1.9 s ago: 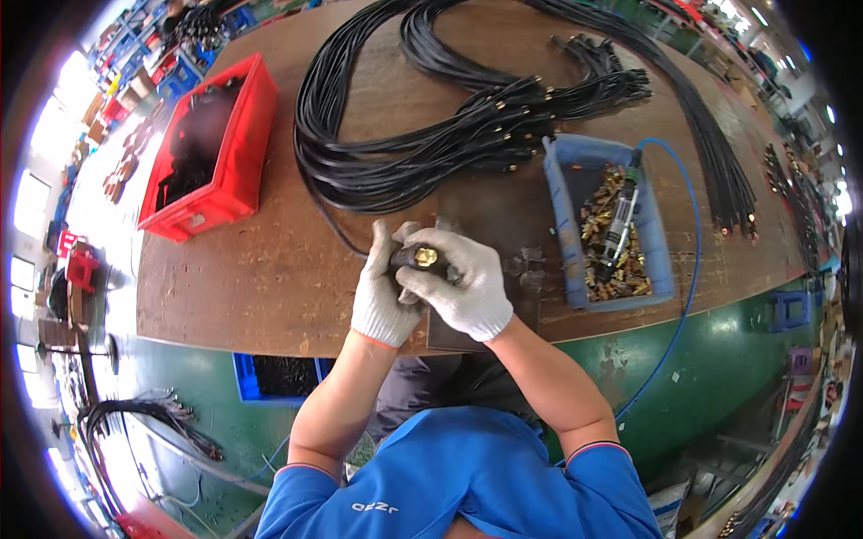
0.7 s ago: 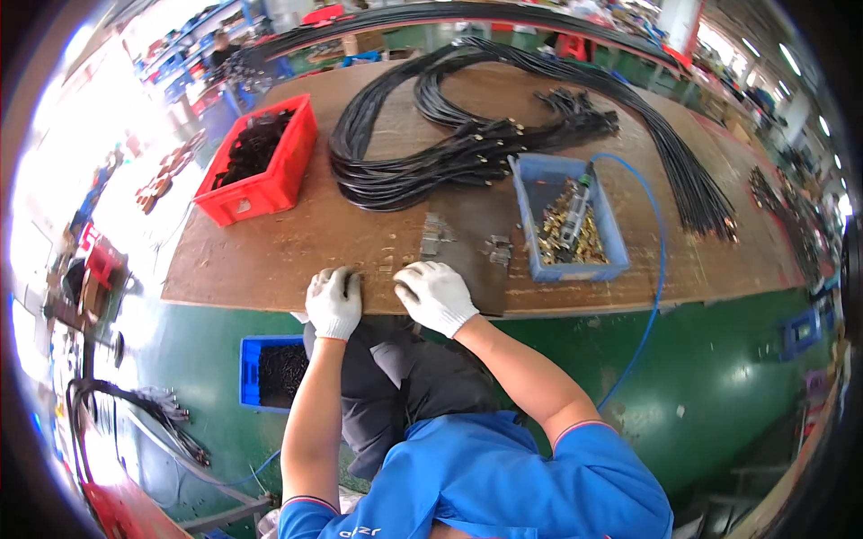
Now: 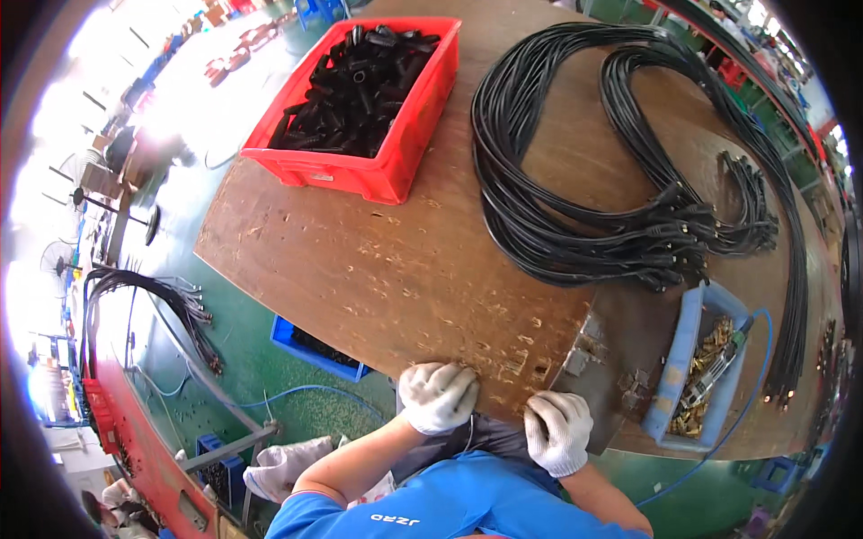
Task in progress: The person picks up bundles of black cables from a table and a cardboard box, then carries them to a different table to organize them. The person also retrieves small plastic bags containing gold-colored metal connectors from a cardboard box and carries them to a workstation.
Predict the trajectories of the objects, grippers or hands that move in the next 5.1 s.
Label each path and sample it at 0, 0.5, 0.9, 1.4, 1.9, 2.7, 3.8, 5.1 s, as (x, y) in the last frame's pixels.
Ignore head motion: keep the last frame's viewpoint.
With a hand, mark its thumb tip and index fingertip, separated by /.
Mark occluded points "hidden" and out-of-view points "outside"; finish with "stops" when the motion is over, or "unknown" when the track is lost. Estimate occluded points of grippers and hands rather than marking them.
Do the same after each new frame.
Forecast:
left hand: (469, 383)/(473, 376) (414, 391)/(424, 377) (337, 361)/(334, 359) (296, 416)/(301, 413) (337, 511)/(344, 510) (235, 451)/(245, 451) (160, 242)/(164, 246) (281, 64)/(283, 69)
right hand: (532, 411)/(535, 402) (534, 406)/(540, 397) (551, 512)/(550, 506) (504, 292)/(503, 287) (336, 322)/(334, 302) (303, 282)/(332, 254) (220, 261)/(237, 273) (315, 63)/(321, 77)

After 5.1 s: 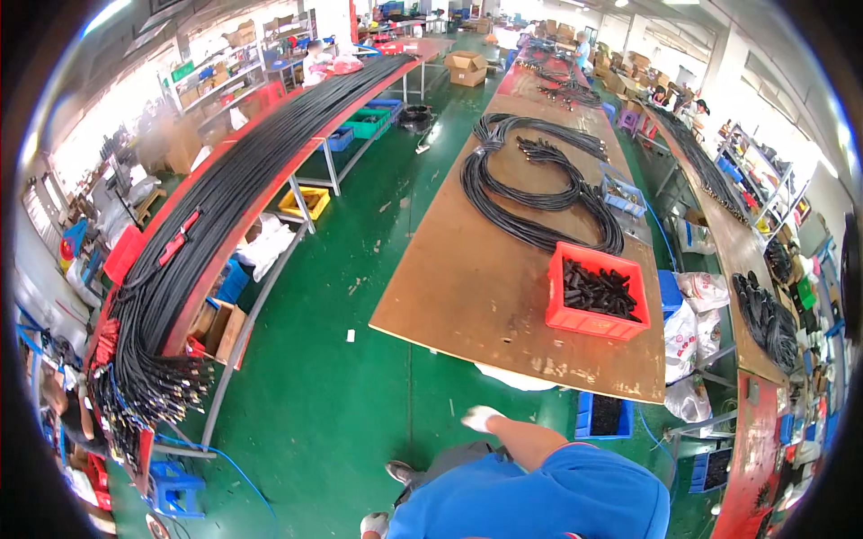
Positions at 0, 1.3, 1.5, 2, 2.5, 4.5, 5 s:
black cable bundle with fitted brass connectors: (506, 175) (506, 175) (506, 175) (506, 175) (492, 184) (491, 76) (518, 86)
left hand: (379, 511)/(380, 511) (266, 312)/(264, 318) (289, 278)/(287, 281) (352, 204)/(351, 207) (368, 173)/(365, 177) (488, 44)/(499, 45) (514, 40)/(524, 42)
right hand: (463, 421)/(468, 419) (401, 284)/(403, 286) (406, 284)/(410, 287) (444, 201)/(460, 209) (508, 181)/(497, 183) (472, 87)/(496, 86) (504, 109)/(516, 100)

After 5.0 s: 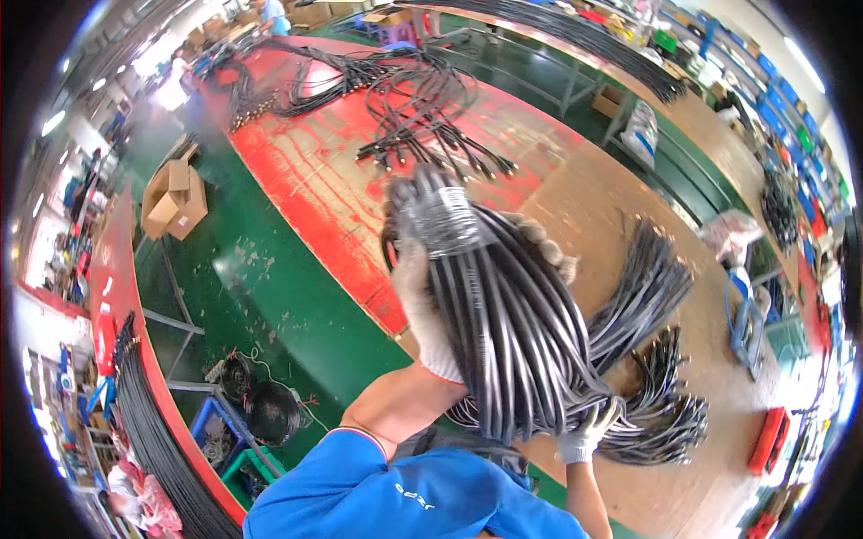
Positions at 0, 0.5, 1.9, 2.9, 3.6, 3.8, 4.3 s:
black cable bundle with fitted brass connectors: (512, 330) (389, 233) (406, 194) (406, 194) hidden hidden hidden
left hand: (390, 239)/(527, 222) (297, 111)/(334, 106) (271, 385)/(273, 394) (230, 312)/(235, 320) (197, 260)/(200, 267) (191, 255)/(193, 263) (179, 205)/(181, 212)
right hand: (564, 417)/(597, 401) (479, 270)/(492, 252) (427, 323)/(442, 300) (325, 270)/(331, 272) (211, 187)/(214, 187) (232, 184)/(234, 186) (250, 183)/(254, 186)

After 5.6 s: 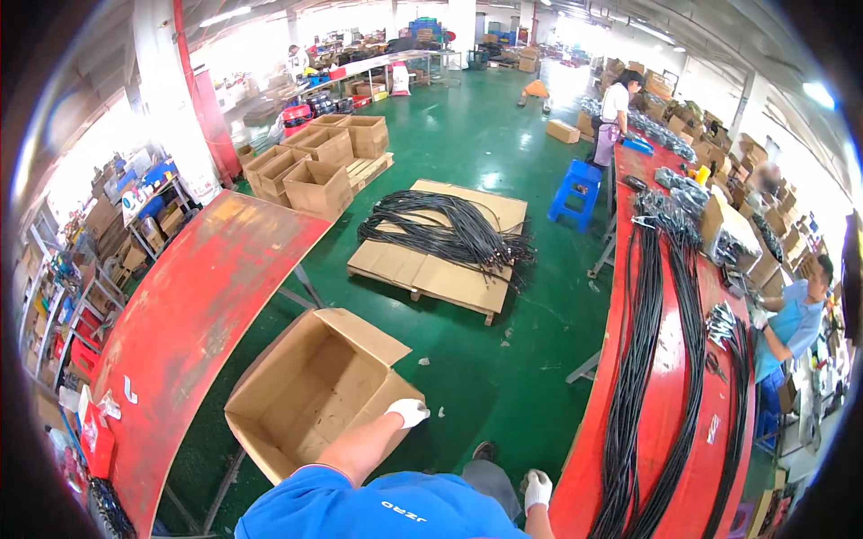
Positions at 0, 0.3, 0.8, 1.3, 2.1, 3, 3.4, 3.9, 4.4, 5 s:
taped bundle of long black cables: (452, 216) (452, 216) (452, 216) (452, 216) (452, 216) (452, 216) (452, 216) (452, 216) (414, 215) (418, 219)
left hand: (427, 415)/(422, 415) (420, 423)/(414, 426) (407, 419)/(401, 427) (392, 283)/(389, 287) (350, 262)/(348, 269) (272, 244)/(250, 248) (267, 244)/(250, 246) (259, 252)/(246, 259) (259, 236)/(247, 245) (263, 251)/(246, 253)
right hand: (532, 473)/(530, 472) (555, 427)/(553, 428) (530, 376)/(529, 379) (516, 318)/(515, 322) (445, 214)/(445, 219) (433, 220)/(432, 225) (391, 228)/(394, 235) (385, 218)/(391, 216) (382, 220)/(391, 218) (388, 183)/(389, 192)

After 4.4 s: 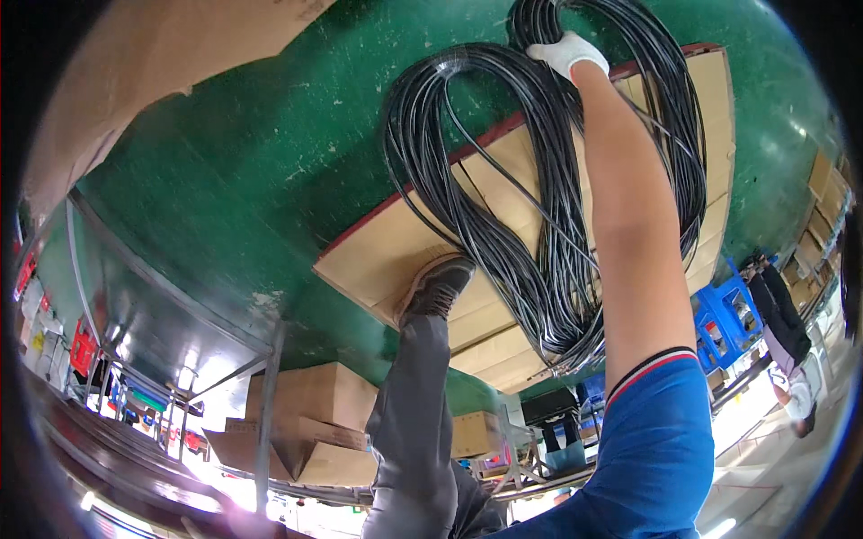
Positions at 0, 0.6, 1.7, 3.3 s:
taped bundle of long black cables: (620, 74) (586, 256) outside outside
left hand: (180, 517)/(174, 512) (175, 480)/(160, 488) outside outside
right hand: (530, 53)/(564, 47) (658, 385)/(625, 340) outside outside

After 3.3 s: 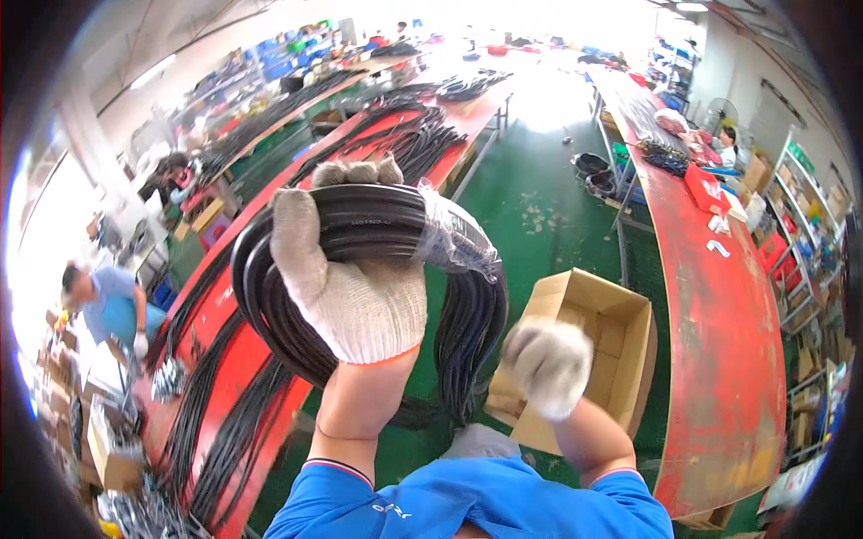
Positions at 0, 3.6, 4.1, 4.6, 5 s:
taped bundle of long black cables: (378, 243) (562, 55) (537, 22) (520, 28) (523, 39)
left hand: (276, 203)/(325, 171) (546, 66)/(551, 70) (513, 16)/(516, 15) (496, 51)/(500, 50) (502, 71)/(504, 71)

